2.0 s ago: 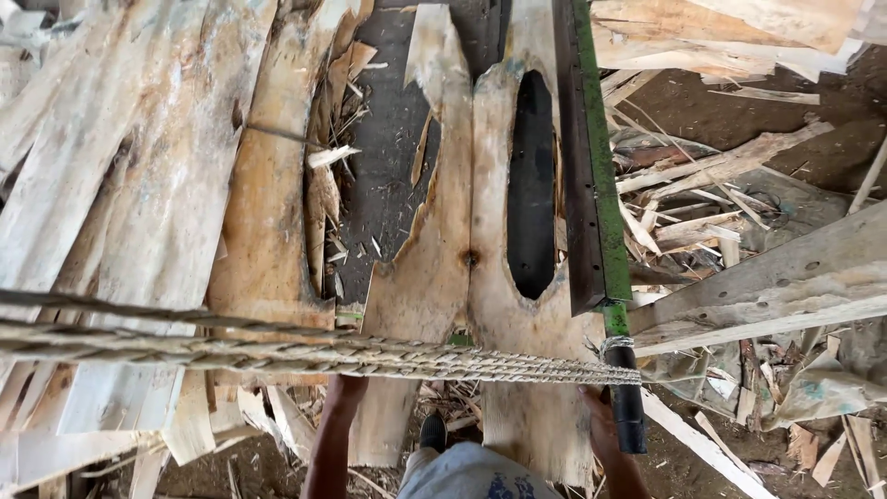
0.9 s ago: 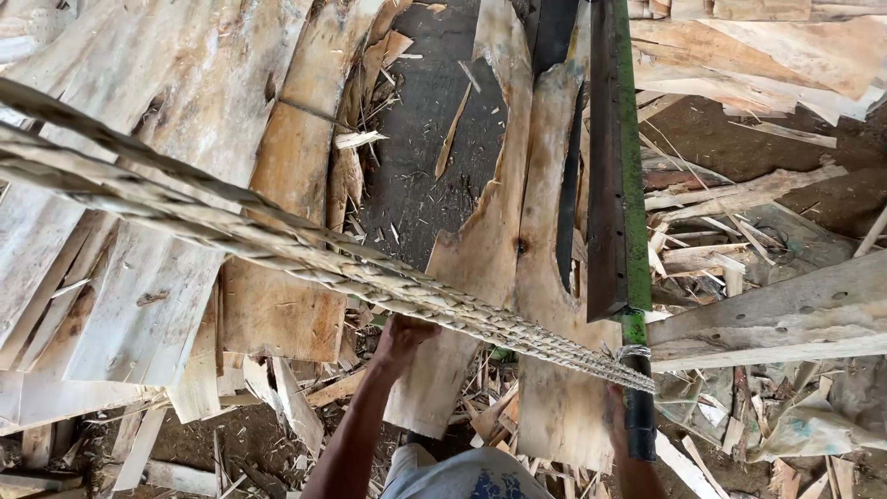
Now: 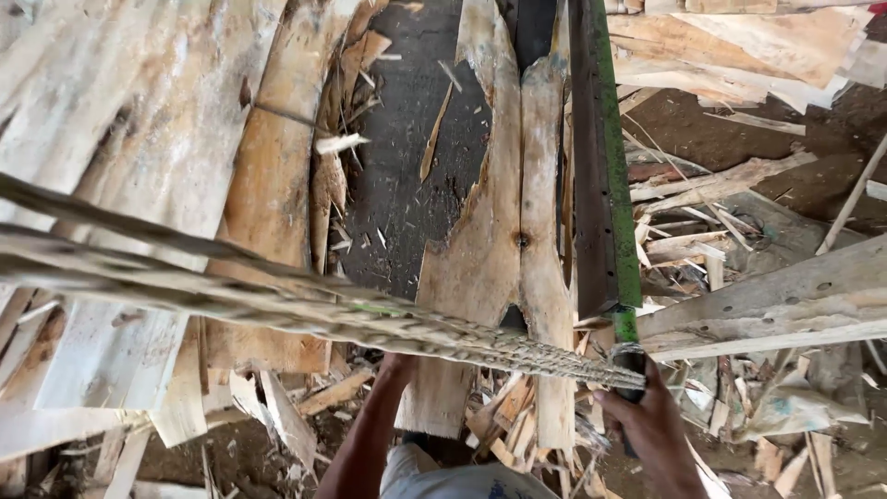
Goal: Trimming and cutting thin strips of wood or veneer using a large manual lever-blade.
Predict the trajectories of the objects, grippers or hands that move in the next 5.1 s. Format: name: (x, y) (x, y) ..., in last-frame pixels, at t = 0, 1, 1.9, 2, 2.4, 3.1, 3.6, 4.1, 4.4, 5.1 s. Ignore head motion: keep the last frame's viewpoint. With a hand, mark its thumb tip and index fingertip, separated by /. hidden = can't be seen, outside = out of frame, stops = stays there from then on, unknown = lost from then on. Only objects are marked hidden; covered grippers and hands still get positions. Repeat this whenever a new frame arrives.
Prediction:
green lever blade with black handle: (607, 194) (599, 186) (603, 185) (604, 189) (613, 192) (628, 219) (615, 189) stops
forked veneer sheet with dark knot: (516, 243) (522, 175) (496, 188) (496, 191) (492, 193) (488, 190) (480, 194) (501, 210) (516, 230) (509, 237)
left hand: (433, 318)/(432, 316) (457, 241)/(448, 238) (439, 267)/(438, 268) (440, 268)/(440, 267) (461, 248)/(458, 239) (410, 309)/(391, 286) (401, 304)/(409, 301) (520, 338)/(521, 352) (504, 337)/(499, 309) (458, 286)/(451, 285)
right hand: (593, 394)/(614, 365) (593, 374)/(622, 340) (614, 375)/(625, 350) (622, 377)/(629, 354) (557, 376)/(565, 372) (659, 380)/(658, 358) (544, 360)/(558, 336) (463, 355)/(458, 328) (545, 417)/(527, 401) (561, 431)/(562, 411)

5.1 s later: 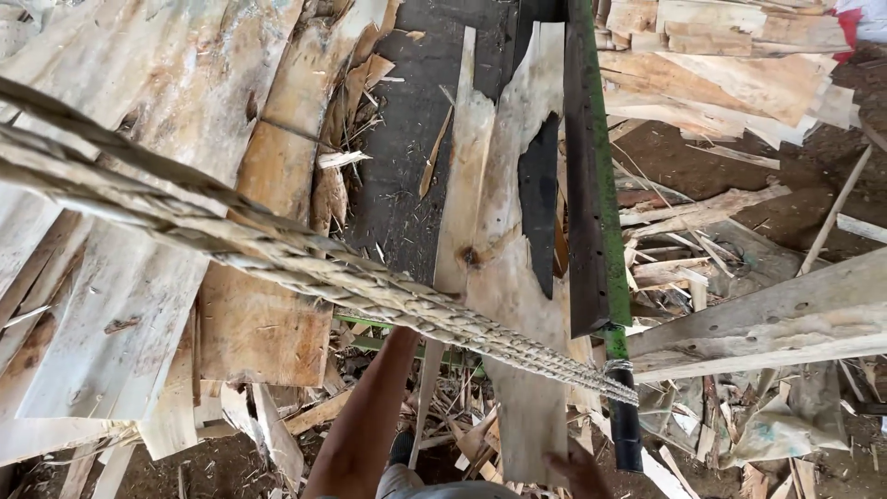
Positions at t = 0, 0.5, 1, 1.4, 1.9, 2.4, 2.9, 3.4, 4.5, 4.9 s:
green lever blade with black handle: (597, 215) (599, 215) (601, 205) (594, 211) (578, 207) (574, 206) (571, 207) (565, 199) (597, 234) (597, 234)
forked veneer sheet with dark knot: (499, 256) (501, 265) (514, 275) (519, 280) (522, 263) (519, 245) (518, 244) (511, 236) (461, 223) (367, 202)
left hand: (449, 301)/(441, 301) (425, 304)/(421, 301) (437, 316)/(435, 313) (444, 329)/(443, 325) (483, 324)/(482, 320) (494, 307)/(493, 302) (492, 301)/(488, 291) (492, 300)/(481, 291) (449, 264)/(452, 272) (425, 263)/(414, 263)
right hand: (546, 452)/(548, 432) (619, 412)/(611, 387) (612, 417)/(624, 377) (601, 419)/(618, 384) (580, 408)/(602, 371) (573, 399)/(595, 372) (580, 394)/(596, 370) (576, 407)/(593, 374) (542, 429)/(544, 423) (539, 426)/(549, 424)

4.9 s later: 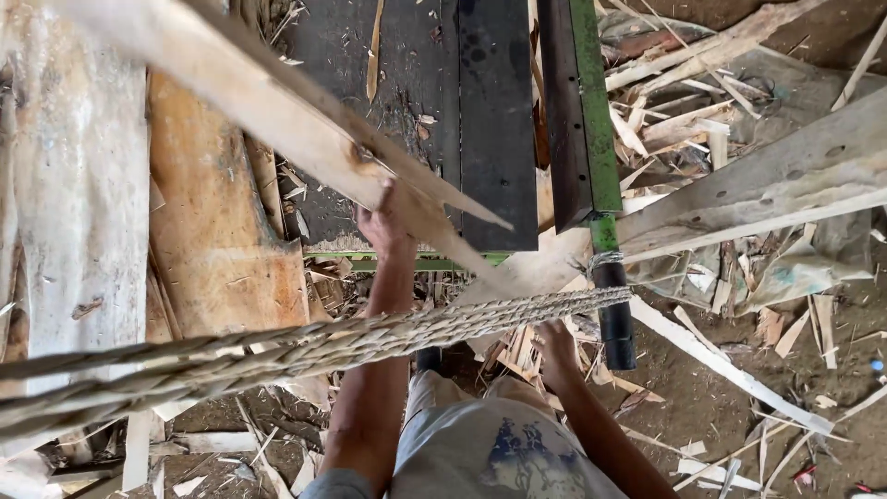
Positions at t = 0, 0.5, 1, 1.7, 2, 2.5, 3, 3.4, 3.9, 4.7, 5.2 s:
green lever blade with black handle: (578, 118) (578, 118) (578, 118) (565, 102) (556, 102) (549, 119) (535, 126) (549, 102) stops
forked veneer sheet with dark knot: (312, 125) (288, 193) (335, 200) (293, 196) (334, 185) (350, 178) (332, 167) (318, 153) (386, 157) (341, 193) (300, 221)
left hand: (393, 183)/(382, 184) (330, 225)/(342, 232) (354, 215)/(347, 214) (322, 193)/(324, 201) (373, 191)/(375, 204) (384, 183)/(381, 195) (380, 177)/(375, 185) (375, 174)/(372, 170) (357, 210)/(338, 190) (306, 283)/(311, 278) (211, 281)/(218, 259)
right hand: (540, 323)/(551, 319) (543, 320)/(542, 317) (574, 282)/(569, 278) (587, 319)/(597, 284) (580, 315)/(594, 284) (568, 315)/(590, 287) (538, 318)/(557, 293) (561, 318)/(577, 294) (562, 319)/(588, 291) stops

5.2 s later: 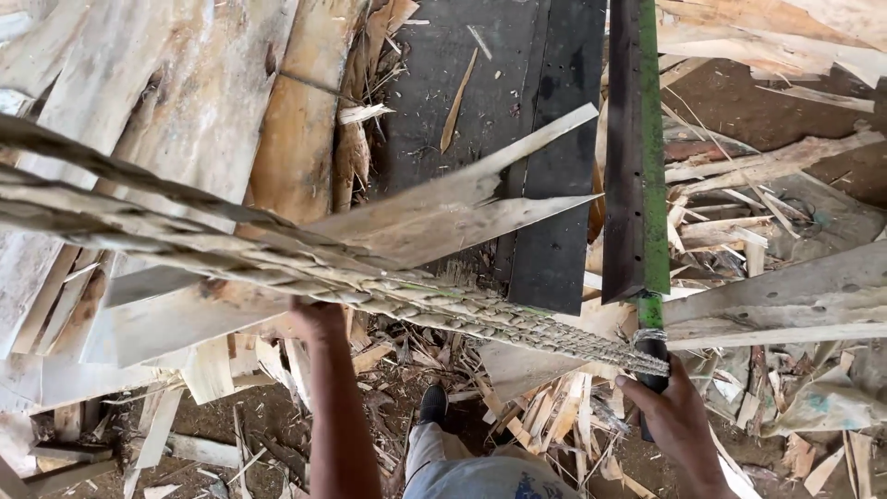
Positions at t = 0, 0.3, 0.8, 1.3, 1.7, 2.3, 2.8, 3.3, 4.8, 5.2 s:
green lever blade with black handle: (636, 177) (636, 183) (633, 188) (647, 174) (614, 188) (656, 184) stops
forked veneer sheet with dark knot: (374, 243) (397, 247) (433, 210) (450, 202) (427, 199) (425, 235) (432, 293) (343, 285) hidden hidden
left hand: (287, 281)/(294, 263) (324, 252)/(332, 241) (381, 210)/(373, 207) (399, 197)/(390, 202) (396, 204)/(392, 207) (379, 215)/(375, 213) (432, 327)/(418, 316) (380, 408)/(355, 381) (392, 379)/(391, 353) (485, 378)/(455, 346)
right hand: (618, 377)/(644, 356) (617, 376)/(647, 350) (625, 389)/(648, 361) (645, 377)/(673, 356) (588, 379)/(612, 363) (655, 382)/(637, 368) (542, 385)/(543, 365) (497, 379)/(491, 364) (440, 421)/(441, 401) (526, 415)/(518, 414)

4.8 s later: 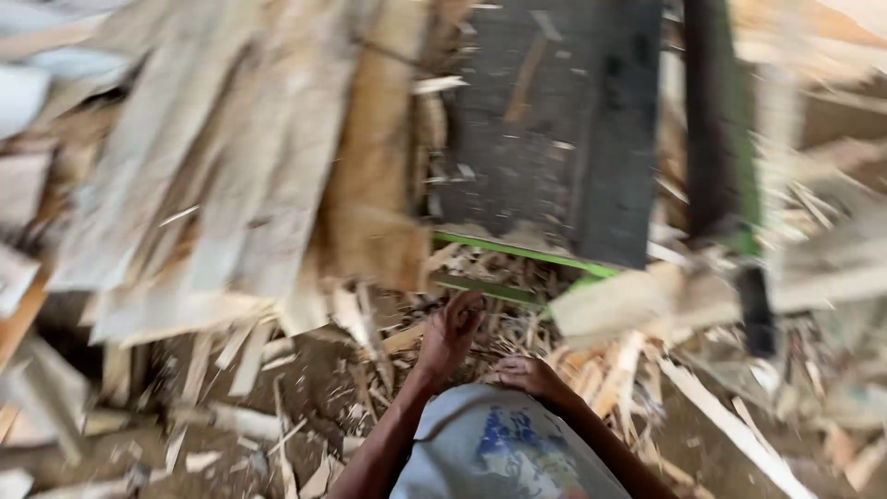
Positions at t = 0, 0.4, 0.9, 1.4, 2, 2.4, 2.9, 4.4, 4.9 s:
green lever blade with black handle: (721, 139) (721, 139) (721, 139) (721, 139) (721, 139) (739, 121) (710, 145) (724, 130) (711, 139)
short pale veneer piece: (617, 305) (617, 305) (653, 310) (666, 299) (611, 226) (608, 156) (589, 172) (608, 134) (629, 163)
left hand: (481, 314)/(478, 292) (555, 328)/(521, 302) (571, 334)/(552, 323) (567, 330)/(563, 333) (508, 225)/(509, 235) (517, 143)/(511, 151) (506, 164)/(504, 172) (557, 172)/(566, 179) (613, 204)/(594, 171)
right hand: (504, 376)/(501, 361) (588, 371)/(577, 373) (633, 345)/(624, 346) (636, 353)/(632, 351) (657, 298)/(638, 296) (747, 273)/(744, 247) (715, 296)/(732, 260) (724, 307)/(730, 287) (703, 315)/(719, 286)

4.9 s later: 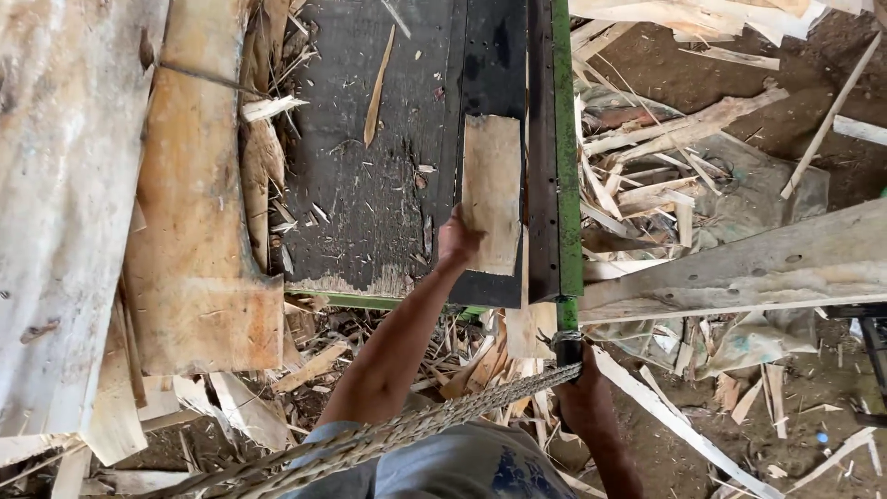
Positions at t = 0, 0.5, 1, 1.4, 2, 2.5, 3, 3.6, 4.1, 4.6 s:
green lever blade with black handle: (557, 180) (543, 190) (537, 184) (553, 182) (595, 184) stops
short pale veneer piece: (491, 194) (493, 195) (491, 184) (457, 197) (351, 227) stops
long tan veneer offcut: (532, 330) (532, 330) (532, 330) (532, 330) (532, 330) (578, 306) (665, 257) outside (732, 319) (830, 303)
left hand: (488, 232)/(464, 197) (488, 231)/(469, 205) (485, 226)/(464, 196) (454, 237)/(435, 220) (362, 290)/(340, 270) (380, 327)/(363, 309) (405, 325)/(388, 303) (575, 225)/(566, 200) (629, 177)/(614, 193) (688, 120)/(675, 98)
right hand: (557, 380)/(577, 340) (540, 372)/(564, 342) (525, 369)/(542, 351) (546, 369)/(560, 348) (559, 381)/(546, 369) (538, 336)/(533, 334) (593, 298)/(589, 302) (730, 355)/(717, 382) unknown

